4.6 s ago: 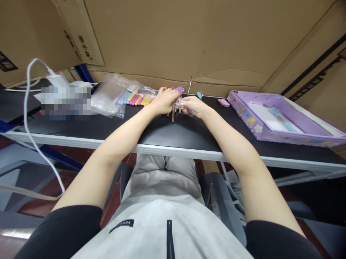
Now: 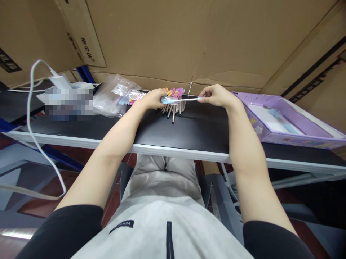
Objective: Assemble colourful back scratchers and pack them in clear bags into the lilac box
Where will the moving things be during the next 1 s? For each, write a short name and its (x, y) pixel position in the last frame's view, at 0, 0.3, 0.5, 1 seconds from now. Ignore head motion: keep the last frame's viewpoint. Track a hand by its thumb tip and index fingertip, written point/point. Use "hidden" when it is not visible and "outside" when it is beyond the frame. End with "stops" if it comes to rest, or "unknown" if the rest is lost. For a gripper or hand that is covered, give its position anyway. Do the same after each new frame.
blue back scratcher: (185, 100) (181, 100) (178, 100) (171, 102)
right hand: (193, 101)/(199, 100) (190, 101)/(194, 99) (187, 100)/(189, 99) (181, 104)/(184, 101)

